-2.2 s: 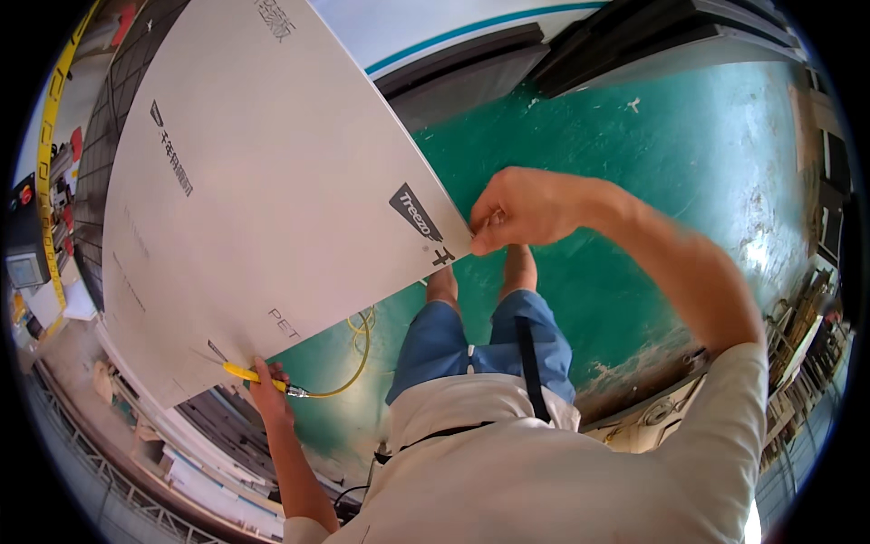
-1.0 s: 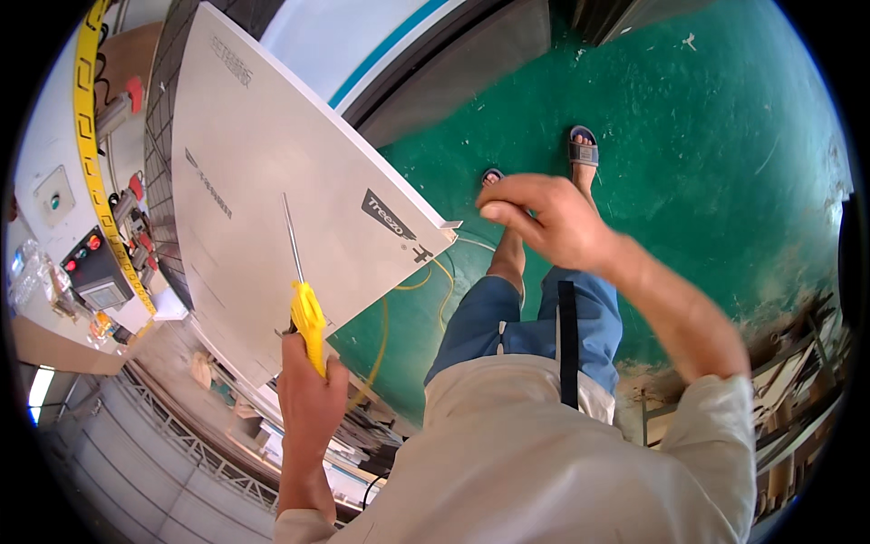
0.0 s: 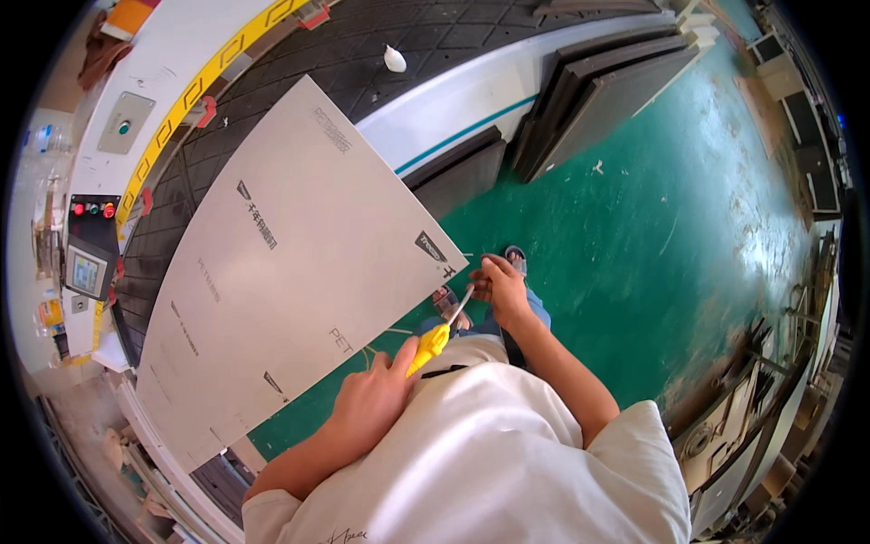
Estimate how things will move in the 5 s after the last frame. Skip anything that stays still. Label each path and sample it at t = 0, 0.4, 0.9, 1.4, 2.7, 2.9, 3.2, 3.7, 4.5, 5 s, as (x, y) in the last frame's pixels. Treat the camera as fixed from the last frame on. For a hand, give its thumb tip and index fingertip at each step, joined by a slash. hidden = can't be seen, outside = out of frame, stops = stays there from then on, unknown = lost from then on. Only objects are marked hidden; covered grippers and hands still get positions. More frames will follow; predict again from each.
yellow air blow gun with hose: (431, 344) (358, 332) (336, 188) (464, 198) (474, 201) (475, 202) (473, 204) (472, 207) (358, 149) (357, 148)
small white glue bottle: (394, 60) (394, 60) (396, 63) (534, 230) (599, 258) (551, 266) (505, 272) (498, 269) stops
left hand: (417, 381)/(410, 342) (353, 360)/(337, 343) (357, 230)/(336, 208) (468, 249)/(467, 238) (474, 250)/(466, 243) (476, 248)/(467, 241) (472, 249)/(461, 244) (472, 254)/(459, 249) (369, 186)/(370, 159) (374, 190)/(373, 168)
right hand: (486, 260)/(479, 260) (468, 200)/(468, 198) (397, 73)/(403, 58) (534, 235)/(536, 226) (606, 279)/(609, 245) (558, 279)/(558, 261) (503, 279)/(505, 268) (495, 281)/(500, 268) stops

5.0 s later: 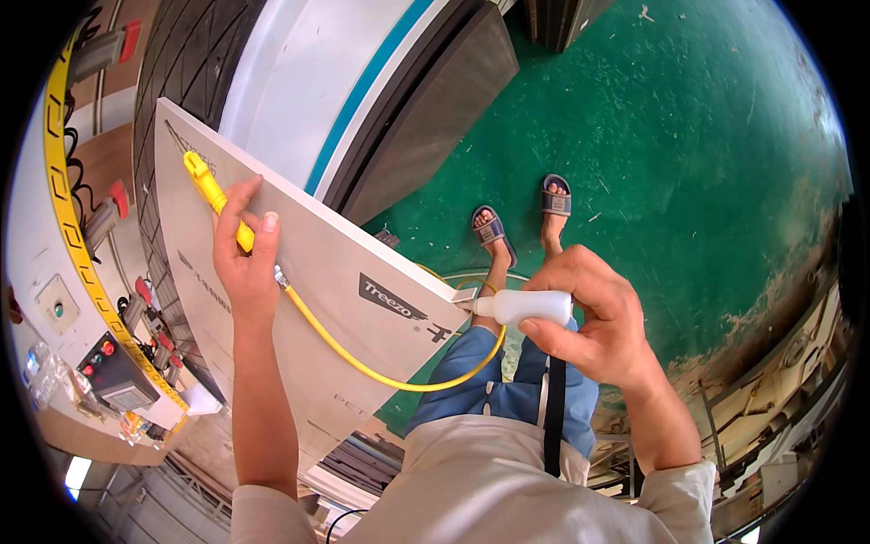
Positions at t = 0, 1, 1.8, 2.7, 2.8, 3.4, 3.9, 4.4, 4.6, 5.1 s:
small white glue bottle: (527, 307) (529, 296) (528, 314) (530, 326) (523, 335) (511, 337) (508, 337) (508, 341) (509, 342) (515, 341)
left hand: (269, 219)/(255, 183) (267, 216)/(261, 186) (270, 214)/(262, 187) (265, 209)/(263, 186) (263, 208)/(263, 185) stops
right hand: (523, 327)/(530, 292) (529, 316)/(532, 283) (529, 335)/(530, 299) (532, 344)/(540, 312) (526, 349)/(531, 313) (514, 348)/(508, 310) (513, 345)/(503, 313) (523, 339)/(500, 319) (527, 338)/(502, 321) (531, 338)/(507, 320)

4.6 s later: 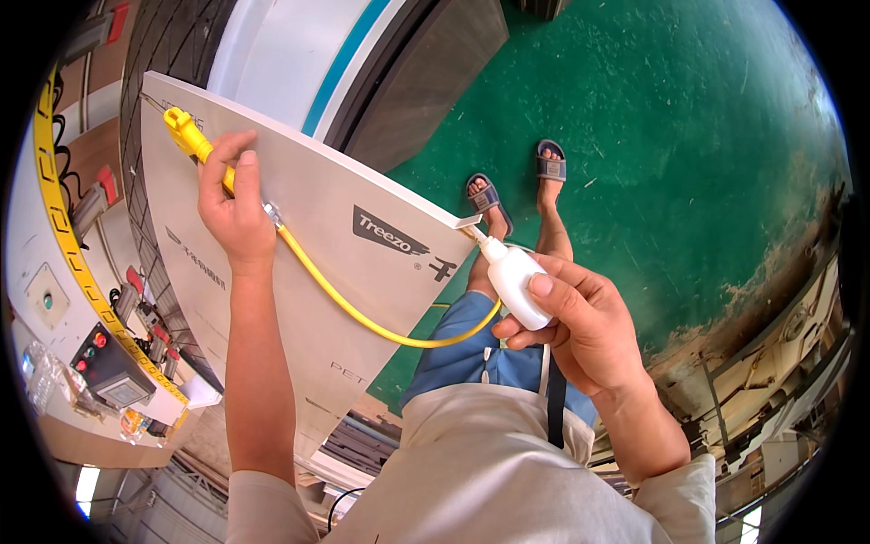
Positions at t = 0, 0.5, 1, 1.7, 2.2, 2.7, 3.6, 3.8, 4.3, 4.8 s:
yellow air blow gun with hose: (188, 133) (187, 134) (187, 132) (186, 132) (245, 277) (290, 342) (326, 385) (322, 378) (313, 395) (306, 437)
small white glue bottle: (518, 283) (524, 282) (516, 278) (538, 268) (300, 195) hidden (67, 370) (58, 337) (46, 325) (60, 362)
left hand: (246, 156)/(249, 134) (244, 156)/(248, 134) (242, 156)/(246, 134) (248, 156)/(247, 130) (290, 302)/(235, 285) (323, 358)/(299, 349) (335, 396)/(340, 382) (334, 399)/(335, 378) (323, 402)/(328, 397) (305, 436)/(316, 425)
right hand: (539, 273)/(507, 263) (542, 275)/(513, 262) (532, 269)/(505, 263) (553, 258)/(529, 245) (402, 190)/(357, 82) unknown

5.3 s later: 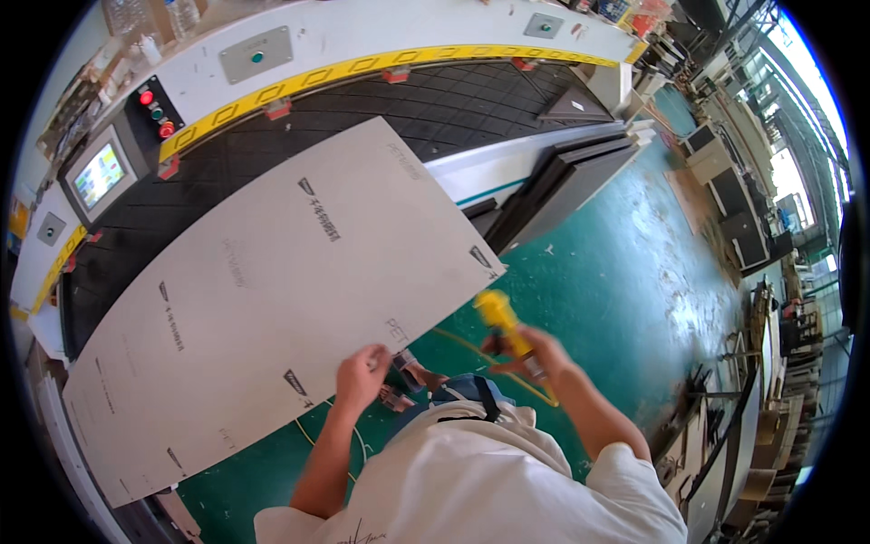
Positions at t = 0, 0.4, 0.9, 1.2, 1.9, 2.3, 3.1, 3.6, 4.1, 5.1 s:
yellow air blow gun with hose: (498, 314) (581, 277) (574, 267) (561, 311) (484, 353) (548, 338) (561, 266) (563, 305) (508, 307) (508, 304)
left hand: (386, 360)/(381, 353) (383, 365)/(365, 341) (424, 329)/(406, 294) (406, 327)/(394, 283) (407, 309)/(392, 269) (408, 309)/(402, 270) (473, 319)/(451, 282) (485, 314)/(492, 296) (483, 320)/(492, 303) (493, 312)/(497, 300)
right hand: (513, 326)/(489, 328) (597, 277)/(578, 290) (592, 263)/(574, 277) (580, 311)/(558, 322) (496, 362)/(478, 355) (555, 346)/(544, 343) (575, 281)/(564, 278) (559, 307)/(555, 303) (496, 309)/(489, 319) (501, 310)/(494, 320)

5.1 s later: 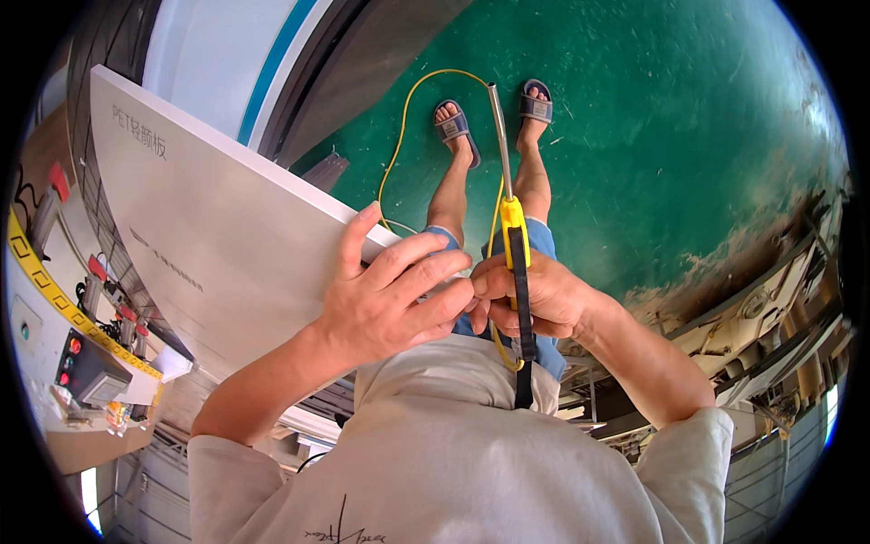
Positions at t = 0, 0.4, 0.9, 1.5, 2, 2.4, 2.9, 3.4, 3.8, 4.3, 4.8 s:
yellow air blow gun with hose: (514, 231) (553, 228) (655, 304) (675, 292) (545, 354) (287, 364) (607, 416) (775, 397) (646, 424) (340, 436) (301, 445)
left hand: (456, 295)/(449, 293) (435, 286)/(460, 281) (451, 273)/(474, 257) (449, 260)/(470, 227) (462, 239)/(469, 228) (477, 207)/(482, 192) (476, 250)/(472, 244) (471, 252)/(468, 246) (473, 248)/(473, 234) (504, 272)/(510, 218) (498, 262)/(513, 213)
right hand: (476, 287)/(468, 298) (520, 242)/(486, 241) (621, 282)/(613, 271) (637, 310)/(633, 290) (566, 382)/(524, 354) (322, 398)/(325, 363) (546, 438)/(550, 370) (703, 425)/(714, 363) (558, 432)/(572, 376) (376, 464)/(392, 447) (331, 468)/(361, 461)

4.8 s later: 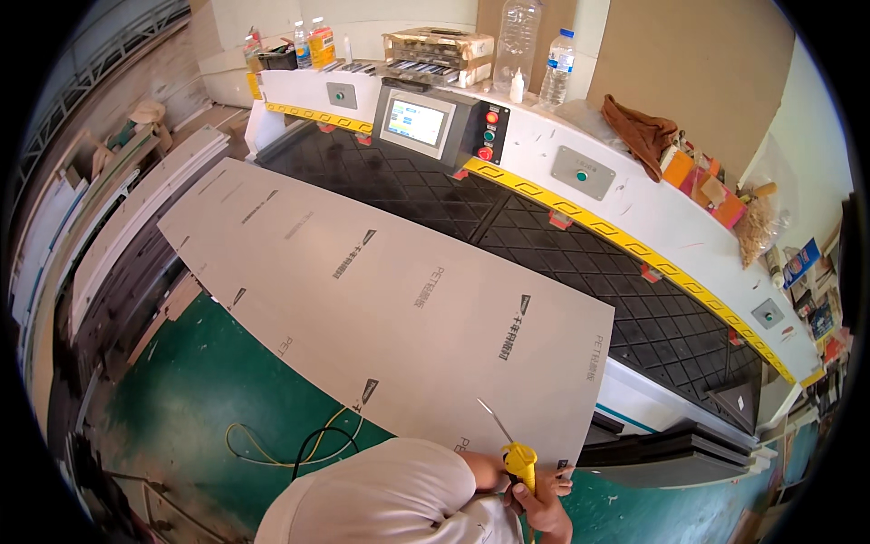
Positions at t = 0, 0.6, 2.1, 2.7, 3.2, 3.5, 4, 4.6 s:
yellow air blow gun with hose: (519, 462) (578, 486) outside outside outside outside outside (493, 543)
left hand: (548, 503)/(567, 497) (545, 496)/(559, 496) (539, 485)/(558, 491) stops
right hand: (515, 484)/(508, 498) (548, 506)/(557, 478) outside outside outside outside outside outside

